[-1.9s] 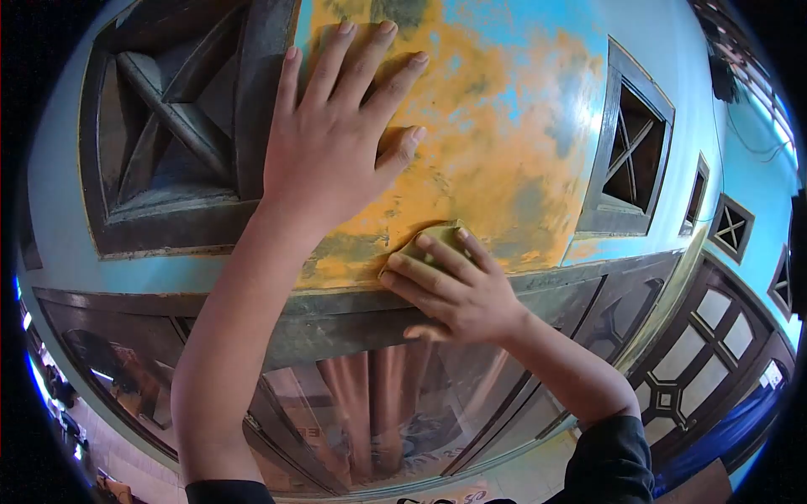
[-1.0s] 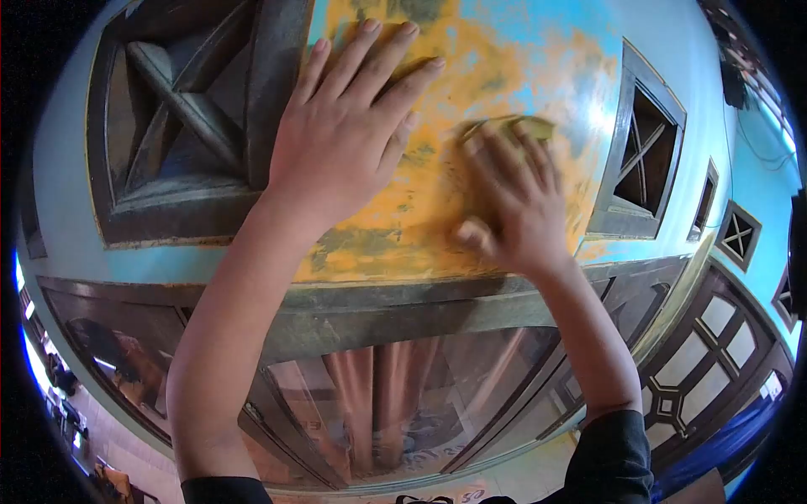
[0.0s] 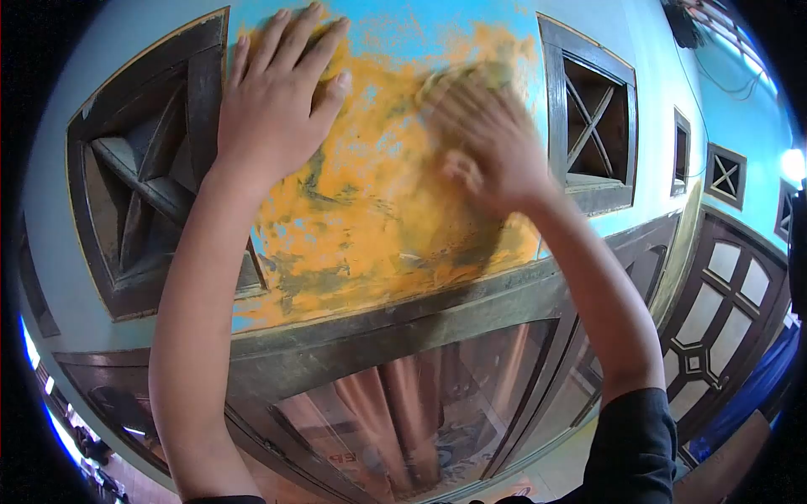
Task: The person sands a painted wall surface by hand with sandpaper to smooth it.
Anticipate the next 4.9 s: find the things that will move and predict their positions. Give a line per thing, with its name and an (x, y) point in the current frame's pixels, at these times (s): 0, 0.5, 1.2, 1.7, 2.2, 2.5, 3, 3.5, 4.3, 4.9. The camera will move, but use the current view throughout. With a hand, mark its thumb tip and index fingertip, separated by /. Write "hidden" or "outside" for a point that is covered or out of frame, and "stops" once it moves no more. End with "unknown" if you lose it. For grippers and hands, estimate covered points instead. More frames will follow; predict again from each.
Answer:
yellow-green sandpaper sheet: (460, 96) (516, 75) (420, 118) (436, 123) (531, 125) (521, 122) (525, 112) (536, 179) (543, 211) (544, 208)
left hand: (334, 73)/(347, 22) (336, 79)/(339, 22) (334, 81)/(342, 24) (329, 85)/(339, 29) (326, 96)/(337, 38) unknown
right hand: (438, 160)/(427, 95) (468, 115)/(491, 51) (385, 217)/(380, 133) (421, 211)/(409, 138) (494, 181)/(499, 118) (488, 184)/(490, 120) (495, 159)/(496, 104) (499, 229)/(510, 169) (508, 248)/(521, 187) (504, 257)/(523, 197)

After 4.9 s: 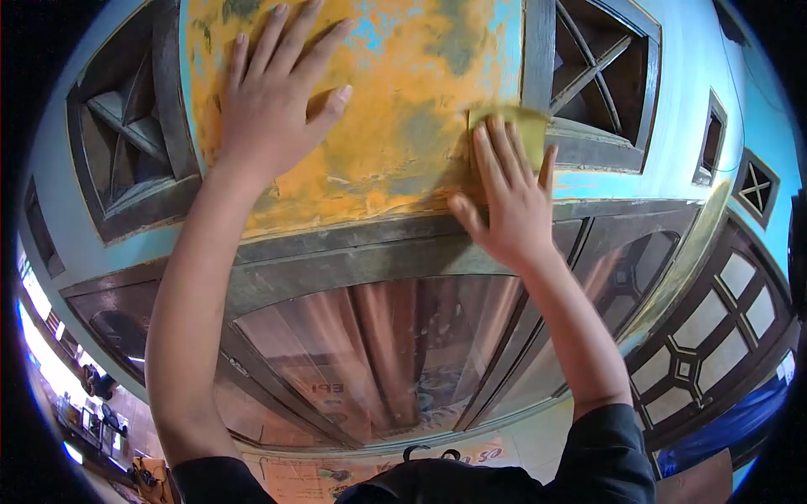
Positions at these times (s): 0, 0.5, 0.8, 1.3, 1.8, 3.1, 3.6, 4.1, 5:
yellow-green sandpaper sheet: (507, 144) (467, 68) (436, 21) outside (446, 1) (455, 25) outside (478, 56) (274, 161)
left hand: (340, 83)/(352, 21) (356, 93)/(362, 32) (417, 96)/(431, 21) (441, 49)/outside (450, 65)/(490, 18) (469, 103)/(496, 49) (465, 33)/outside (472, 112)/(515, 62) (328, 196)/(298, 138)
right hand: (453, 193)/(479, 127) outside (417, 89)/(394, 47) (482, 135)/(476, 80) (508, 143)/(518, 94) (509, 151)/(519, 108) (489, 180)/(483, 132) (493, 183)/(491, 138) (456, 239)/(475, 196)

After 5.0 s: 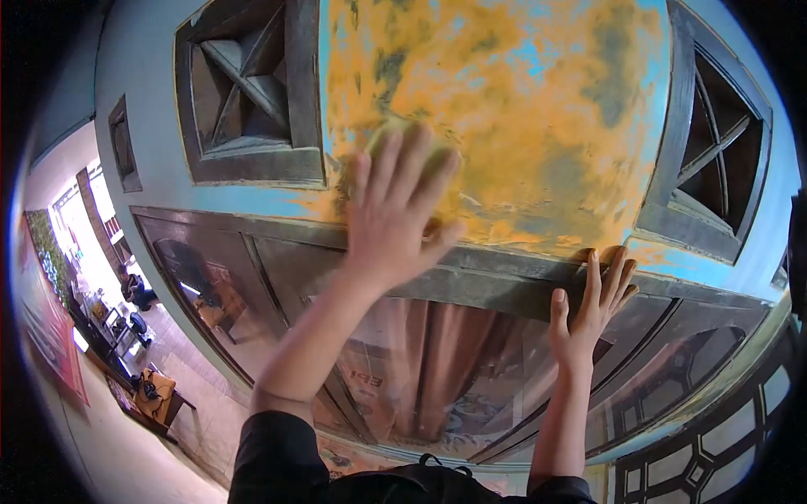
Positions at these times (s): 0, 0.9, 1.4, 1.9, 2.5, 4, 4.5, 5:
yellow-green sandpaper sheet: (409, 159) (354, 217) (290, 213) (267, 213) (272, 210) (278, 213) (286, 220) (287, 205)
left hand: (457, 212)/(439, 144) (409, 249)/(366, 199) (328, 235)/(305, 198) (310, 240)/(278, 203) (316, 251)/(284, 201) (335, 252)/(289, 199) (344, 262)/(295, 209) (348, 245)/(306, 195)
right hand: (561, 288)/(591, 251) (540, 302)/(580, 260) (552, 291)/(586, 261) (453, 287)/(477, 253) (438, 270)/(472, 238) (421, 263)/(440, 231) (423, 266)/(437, 234) (417, 267)/(435, 240)

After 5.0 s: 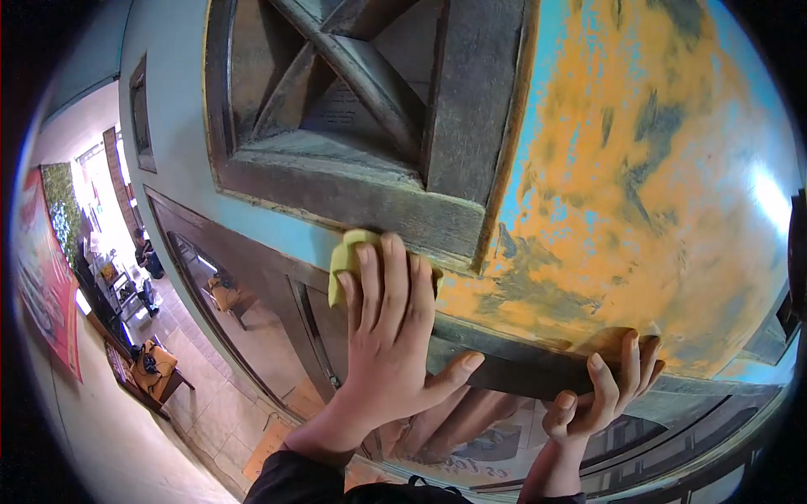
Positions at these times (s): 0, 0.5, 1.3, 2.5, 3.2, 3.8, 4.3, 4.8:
yellow-green sandpaper sheet: (381, 271) (408, 287) (432, 301) (426, 307) (404, 294) (368, 291) (328, 249) (303, 256)
left hand: (476, 350)/(416, 261) (496, 368)/(440, 276) (513, 376)/(468, 290) (497, 377)/(458, 294) (477, 366)/(430, 284) (445, 353)/(392, 275) (415, 317)/(357, 239) (374, 314)/(320, 241)
right hand: (568, 394)/(589, 358) (565, 398)/(587, 359) (560, 401)/(581, 364) (557, 400)/(569, 367) (558, 397)/(571, 369) (559, 399)/(577, 366) (562, 392)/(581, 359) (562, 383)/(607, 350)

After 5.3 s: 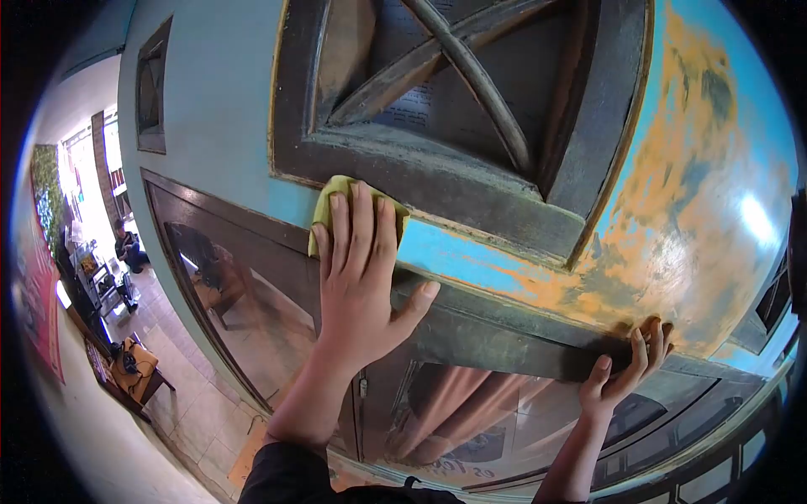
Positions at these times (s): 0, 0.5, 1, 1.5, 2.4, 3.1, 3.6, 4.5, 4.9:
yellow-green sandpaper sheet: (358, 219) (375, 255) (390, 235) (437, 275) (669, 289) (695, 293) (730, 241) (696, 278) (673, 272)
left hand: (431, 285)/(382, 208) (450, 322)/(399, 243) (467, 312)/(420, 227) (505, 348)/(467, 268) (654, 348)/(690, 316) (591, 345)/(630, 316) (570, 329)/(601, 283) (543, 329)/(578, 286) (542, 331)/(573, 285)
right hand: (608, 355)/(639, 329) (605, 355)/(634, 328) (604, 355)/(629, 329) (600, 357)/(625, 332) (685, 436)/(708, 393) (670, 321)/(675, 301) (674, 273)/(699, 209) (624, 320)/(654, 259) (604, 331)/(623, 258)

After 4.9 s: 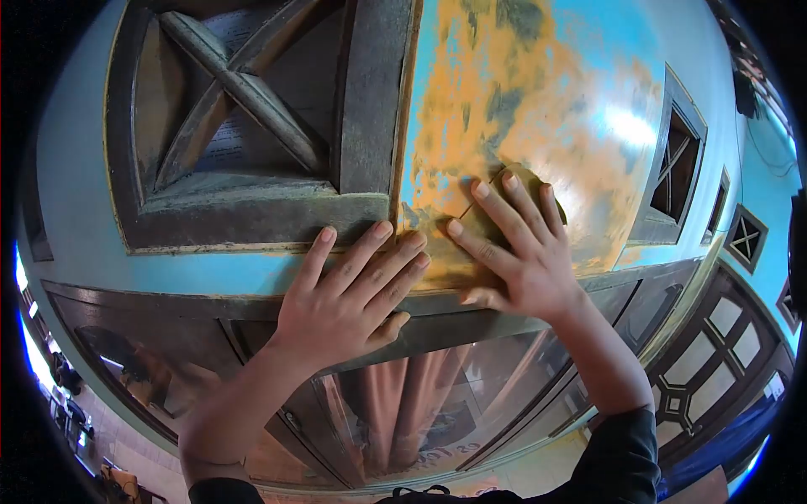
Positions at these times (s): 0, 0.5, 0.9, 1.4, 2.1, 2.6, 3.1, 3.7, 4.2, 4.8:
yellow-green sandpaper sheet: (514, 208) (512, 205) (497, 222) (459, 162) (457, 130) (492, 36) (488, 93) (651, 109) (651, 104) (642, 132)
left hand: (402, 311)/(412, 258) (396, 312)/(406, 260) (399, 312)/(405, 259) (398, 317)/(398, 264) (399, 317)/(398, 265) (408, 319)/(403, 264) (446, 318)/(459, 258) (547, 117)/(566, 50) (550, 57)/outside (537, 109)/(555, 47)
right hand: (459, 290)/(452, 214) (457, 273)/(460, 217) (466, 274)/(450, 247) (435, 259)/(420, 189) (443, 248)/(416, 166) (444, 115)/(426, 35) (448, 165)/(422, 93) (613, 132)/(622, 84) (611, 112)/(621, 63) (599, 137)/(610, 82)

